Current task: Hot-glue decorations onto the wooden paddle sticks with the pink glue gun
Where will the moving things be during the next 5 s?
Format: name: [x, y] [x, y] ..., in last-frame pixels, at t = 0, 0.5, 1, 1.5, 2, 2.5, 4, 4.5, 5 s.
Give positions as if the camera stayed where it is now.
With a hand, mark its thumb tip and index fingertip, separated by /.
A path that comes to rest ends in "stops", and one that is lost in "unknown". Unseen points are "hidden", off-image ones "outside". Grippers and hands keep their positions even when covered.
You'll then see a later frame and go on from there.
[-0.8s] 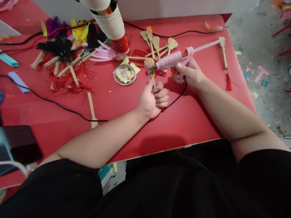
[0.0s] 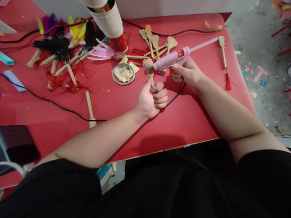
left hand: [154, 77]/[151, 93] [155, 78]/[152, 93] [154, 78]/[150, 92] [153, 78]/[150, 92] [153, 77]/[150, 92] [153, 78]/[150, 92] [151, 74]/[152, 94] [149, 71]/[153, 93] [148, 71]/[152, 93]
right hand: [168, 64]/[175, 67] [166, 62]/[174, 67] [174, 61]/[174, 65] [173, 63]/[173, 67] [165, 64]/[172, 70] [164, 64]/[173, 69] [173, 66]/[173, 69] stops

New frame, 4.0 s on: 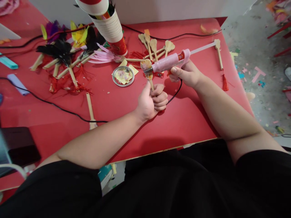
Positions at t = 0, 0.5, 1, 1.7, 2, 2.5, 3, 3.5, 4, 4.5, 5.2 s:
pink hot glue gun: [170, 62] [171, 62] [171, 62] [171, 62] [172, 62] [170, 62] [171, 64] [180, 54] [173, 59] stops
left hand: [150, 76]/[151, 95] [147, 73]/[151, 94] [147, 73]/[151, 95] [148, 72]/[151, 94] stops
right hand: [170, 68]/[171, 71] [171, 69]/[171, 68] [171, 69]/[172, 69] [172, 69]/[172, 70] [172, 69]/[170, 69] [171, 70]/[163, 69] [171, 71]/[165, 70] [183, 58]/[174, 64] [174, 63]/[170, 67] stops

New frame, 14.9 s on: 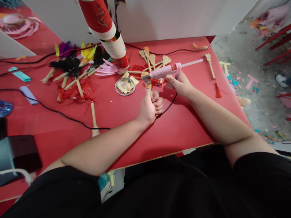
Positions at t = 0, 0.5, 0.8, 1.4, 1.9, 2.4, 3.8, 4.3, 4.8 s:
pink hot glue gun: [165, 71] [168, 71] [170, 70] [171, 69] [169, 71] [168, 70] [165, 70] stops
right hand: [166, 75]/[169, 79] [169, 72]/[168, 79] [172, 71]/[169, 78] [172, 67]/[170, 77] [171, 72]/[170, 80] [170, 72]/[171, 81] [166, 75]/[170, 84] stops

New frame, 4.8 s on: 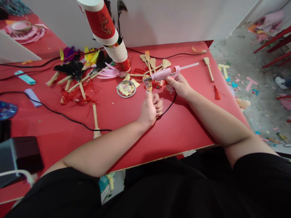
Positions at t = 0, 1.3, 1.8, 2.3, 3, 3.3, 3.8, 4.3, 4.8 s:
right hand: [166, 77]/[169, 83] [168, 75]/[169, 82] [170, 76]/[168, 82] [168, 76]/[168, 81] [167, 75]/[170, 83] [167, 75]/[169, 81] [168, 75]/[168, 82] [172, 71]/[170, 78] [169, 75]/[167, 81]

